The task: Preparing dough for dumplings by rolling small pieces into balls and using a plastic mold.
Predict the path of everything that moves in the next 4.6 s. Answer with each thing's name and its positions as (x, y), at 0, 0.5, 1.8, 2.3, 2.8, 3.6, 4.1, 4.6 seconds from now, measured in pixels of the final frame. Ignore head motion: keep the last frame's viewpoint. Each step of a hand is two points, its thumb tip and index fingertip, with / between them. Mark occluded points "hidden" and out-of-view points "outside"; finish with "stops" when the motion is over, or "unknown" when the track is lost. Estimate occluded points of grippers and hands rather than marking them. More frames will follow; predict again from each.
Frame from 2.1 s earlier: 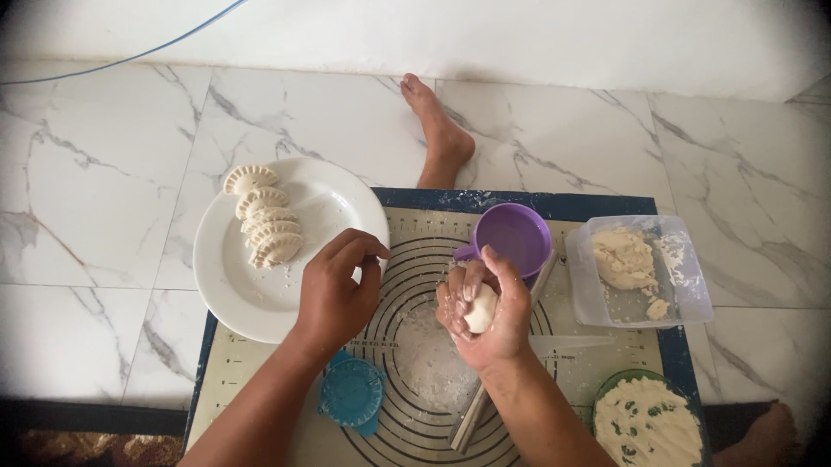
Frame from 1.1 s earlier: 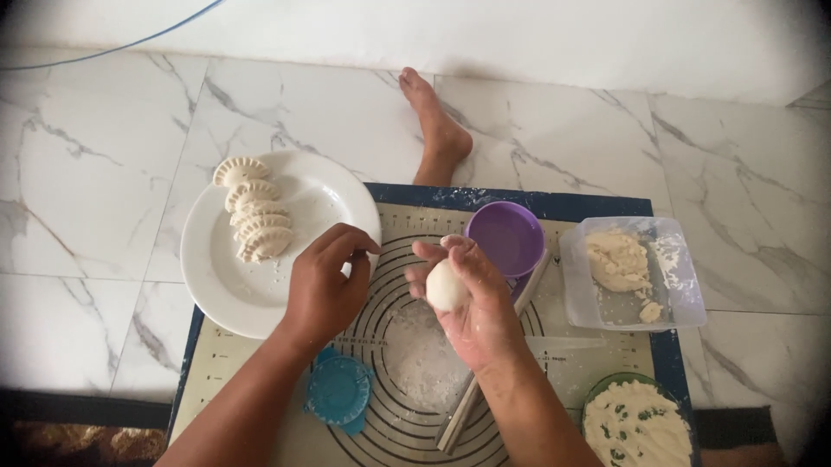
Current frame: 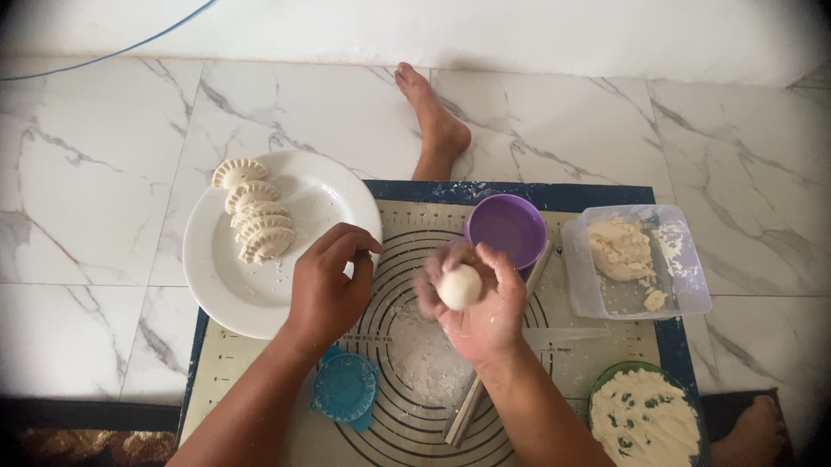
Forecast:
small white dough ball: (458, 287) (476, 299) (454, 285) (461, 300) (453, 284) (416, 266) (403, 262) (401, 261)
left hand: (359, 251)/(381, 251) (359, 251)/(381, 251) (359, 251)/(381, 251) (357, 250)/(379, 250) (359, 253)/(380, 253) (411, 276)/(414, 248) (412, 273)/(405, 238) (409, 268)/(400, 232)
right hand: (486, 243)/(454, 267) (508, 231)/(474, 292) (454, 255)/(441, 252) (467, 246)/(458, 290) (470, 233)/(439, 272) (403, 279)/(414, 240) (403, 280)/(414, 246) (395, 280)/(413, 242)

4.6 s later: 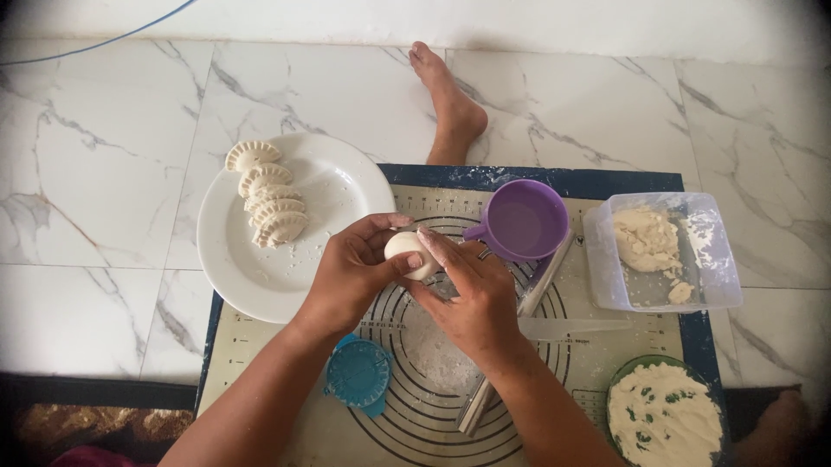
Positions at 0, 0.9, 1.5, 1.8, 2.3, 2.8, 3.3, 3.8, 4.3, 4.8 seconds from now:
small white dough ball: (410, 253) (425, 249) (430, 250) (433, 265) (437, 255) (439, 260) (439, 251) (451, 253) (481, 266) (489, 284)
left hand: (419, 260)/(410, 223) (427, 263)/(420, 227) (433, 264)/(418, 218) (434, 277)/(424, 234) (433, 277)/(420, 222) (430, 275)/(422, 225) (435, 273)/(418, 213) (429, 266)/(413, 199) (394, 232)/(399, 206) (397, 232)/(402, 212)
right hand: (405, 272)/(423, 234) (424, 256)/(434, 233) (439, 246)/(437, 241) (429, 258)/(433, 250) (444, 242)/(442, 235) (435, 254)/(438, 247) (441, 243)/(442, 232) (455, 235)/(449, 233) (506, 222)/(479, 243) (503, 224)/(498, 275)

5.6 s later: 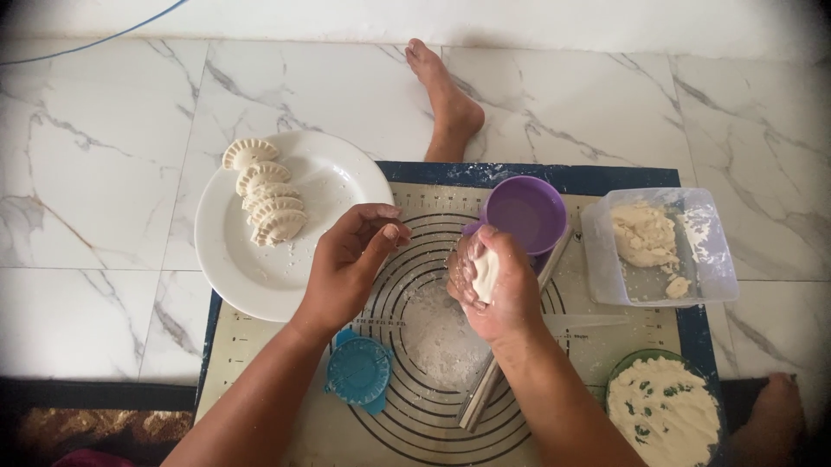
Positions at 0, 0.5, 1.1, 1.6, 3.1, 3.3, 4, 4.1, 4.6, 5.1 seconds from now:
small white dough ball: (484, 274) (475, 254) (479, 274) (479, 276) (479, 260) (484, 283) (486, 290) (486, 286) (486, 287) (472, 282)
right hand: (486, 228)/(476, 258) (480, 226)/(466, 209) (486, 222)/(473, 259) (489, 225)/(473, 257) (505, 216)/(477, 225) (494, 221)/(487, 265) (481, 237)/(485, 277) (486, 234)/(486, 275) (488, 232)/(480, 268) (490, 229)/(455, 267)

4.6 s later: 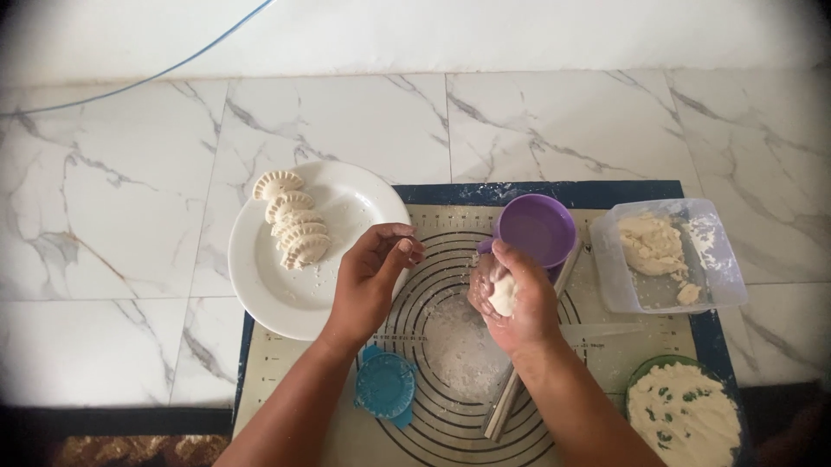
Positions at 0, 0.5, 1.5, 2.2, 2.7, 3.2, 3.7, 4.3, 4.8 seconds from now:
small white dough ball: (503, 294) (489, 291) (466, 288) (473, 277) (494, 297) (496, 302) (488, 280) (503, 292) (501, 282)
right hand: (502, 244)/(497, 277) (503, 241)/(472, 277) (487, 251)/(464, 256) (480, 246)/(472, 241) (517, 239)/(488, 281) (490, 244)/(497, 289) (505, 239)/(483, 266) (517, 232)/(505, 282) (524, 230)/(492, 264)

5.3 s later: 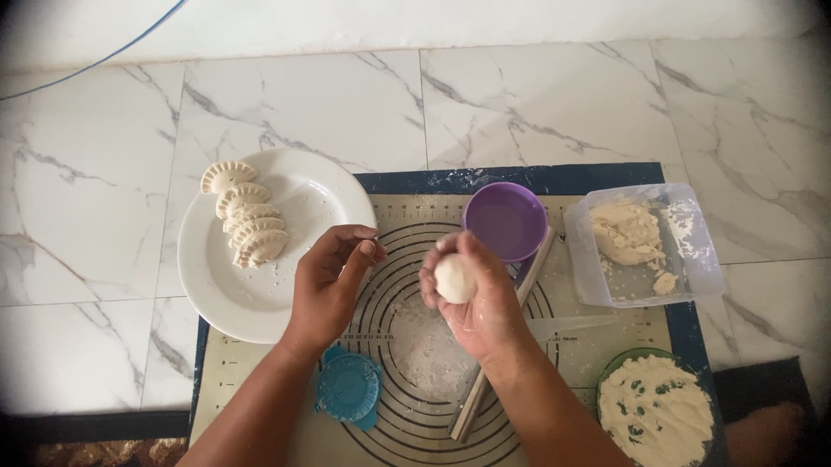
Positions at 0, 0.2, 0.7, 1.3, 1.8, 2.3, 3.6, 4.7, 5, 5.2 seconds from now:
small white dough ball: (454, 279) (473, 293) (471, 285) (472, 302) (464, 301) (467, 287) (463, 289) (401, 272) stops
left hand: (369, 247)/(376, 235) (369, 246)/(376, 234) (370, 246)/(378, 234) (371, 247)/(380, 235) (371, 247)/(380, 235) (374, 247)/(383, 235) (379, 252)/(386, 238) (409, 283)/(406, 244) (406, 281)/(404, 244) (402, 276)/(399, 233)
right hand: (468, 238)/(443, 249) (493, 230)/(465, 281) (485, 231)/(463, 276) (500, 228)/(473, 291) (472, 230)/(461, 287) (485, 229)/(457, 272) (483, 230)/(460, 279) (389, 292)/(394, 248) stops

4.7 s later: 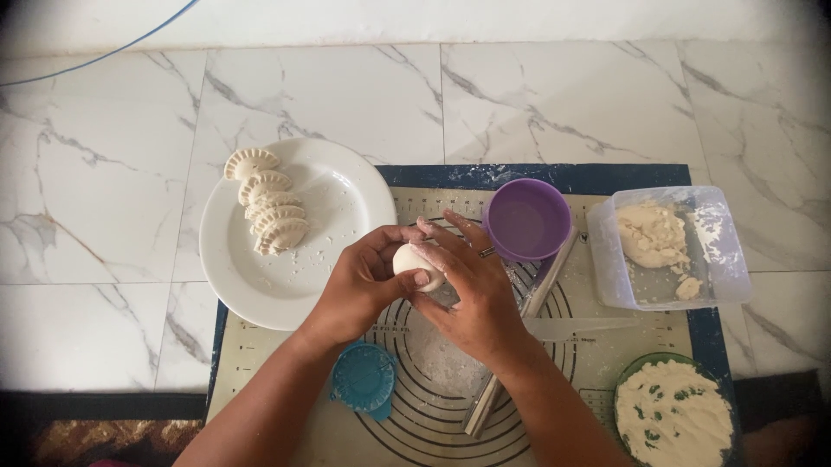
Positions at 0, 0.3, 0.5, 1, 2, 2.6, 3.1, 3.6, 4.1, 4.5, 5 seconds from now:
small white dough ball: (417, 266) (414, 265) (417, 262) (430, 257) (435, 267) (438, 259) (434, 271) (439, 268) (434, 265) (432, 273) (434, 275)
right hand: (404, 286)/(411, 241) (401, 287)/(409, 243) (405, 283)/(414, 242) (425, 267)/(433, 231) (433, 259)/(436, 251) (439, 249)/(438, 242) (431, 262)/(434, 259) (439, 257)/(438, 249) (437, 254)/(436, 238) (436, 256)/(432, 250) (435, 257)/(436, 251)

